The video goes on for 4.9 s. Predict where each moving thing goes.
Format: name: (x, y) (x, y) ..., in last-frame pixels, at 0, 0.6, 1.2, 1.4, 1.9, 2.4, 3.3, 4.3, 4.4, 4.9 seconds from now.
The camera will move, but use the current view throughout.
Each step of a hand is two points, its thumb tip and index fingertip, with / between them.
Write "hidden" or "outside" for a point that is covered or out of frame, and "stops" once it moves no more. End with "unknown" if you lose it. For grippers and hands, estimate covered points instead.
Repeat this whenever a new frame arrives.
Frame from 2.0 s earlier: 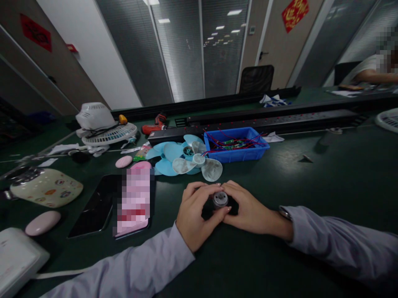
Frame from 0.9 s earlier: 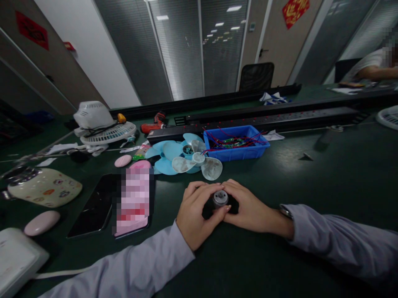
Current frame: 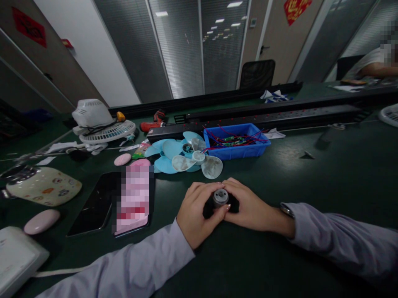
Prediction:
left hand: (225, 206)/(225, 187) (225, 206)/(225, 187) (224, 206)/(223, 185) (224, 205)/(223, 189) (221, 202)/(222, 194) (218, 198)/(220, 195) stops

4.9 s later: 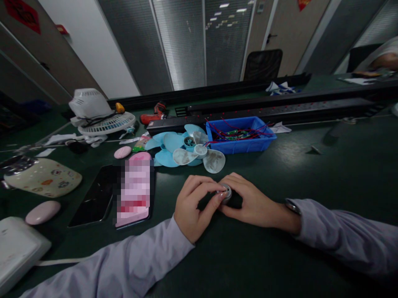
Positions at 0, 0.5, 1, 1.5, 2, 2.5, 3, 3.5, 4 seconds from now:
left hand: (221, 194)/(225, 190) (220, 193)/(223, 190) (219, 195)/(224, 192) (220, 195)/(225, 190) (219, 195)/(224, 191) (219, 194)/(224, 192) (220, 195)/(226, 191) (219, 194)/(221, 189) (200, 178)/(200, 177)

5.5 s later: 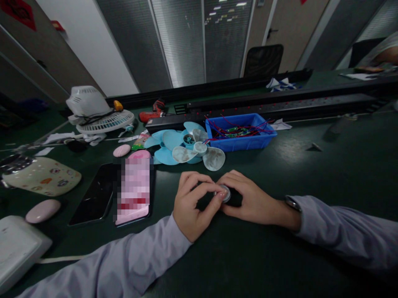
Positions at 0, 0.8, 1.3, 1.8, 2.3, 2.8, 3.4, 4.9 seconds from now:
left hand: (220, 192)/(223, 191) (195, 195)/(206, 169) (194, 188)/(204, 169) (198, 184)/(207, 171) (216, 186)/(215, 178) (228, 190)/(222, 181) (233, 194)/(230, 183) (232, 196)/(235, 181)

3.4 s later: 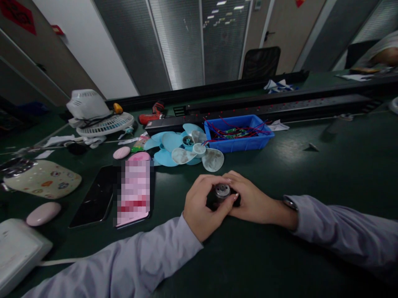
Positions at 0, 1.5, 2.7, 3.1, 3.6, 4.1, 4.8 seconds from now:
left hand: (231, 195)/(228, 184) (231, 196)/(233, 182) (229, 196)/(234, 180) (231, 195)/(234, 181) (228, 189)/(232, 183) (218, 182)/(220, 180) (202, 182)/(205, 170)

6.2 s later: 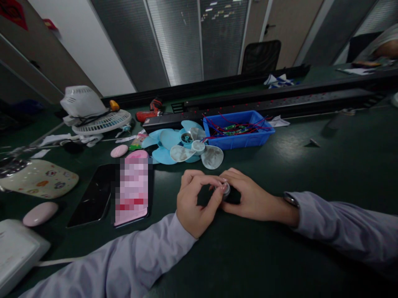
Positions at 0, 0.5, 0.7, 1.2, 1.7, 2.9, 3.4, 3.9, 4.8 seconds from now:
left hand: (221, 188)/(220, 186) (220, 189)/(218, 183) (219, 188)/(215, 187) (197, 179)/(199, 173) (202, 176)/(204, 178) (215, 187)/(216, 185) (219, 190)/(215, 183) (218, 188)/(209, 185) (206, 179)/(206, 176)

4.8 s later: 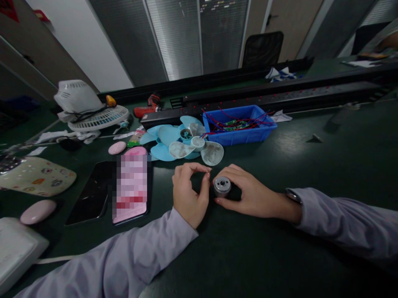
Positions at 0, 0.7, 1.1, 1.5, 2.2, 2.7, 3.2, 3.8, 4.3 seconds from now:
small silver cylindrical motor: (222, 187) (222, 187) (222, 187) (222, 187) (222, 187) (234, 180) (231, 180) (231, 182) (231, 184)
left hand: (205, 175)/(206, 172) (202, 181)/(201, 164) (206, 180)/(207, 166) (193, 196)/(191, 173) (227, 269)/(226, 215) (226, 261)/(240, 234) (213, 184)/(221, 178) (224, 171)/(224, 169) (228, 180)/(231, 186)
right hand: (218, 201)/(216, 190) (217, 201)/(211, 188) (217, 201)/(213, 188) (217, 201)/(212, 188) (217, 201)/(212, 188) (224, 176)/(221, 174) (222, 189)/(218, 169) (225, 189)/(221, 178) (226, 194)/(221, 186)

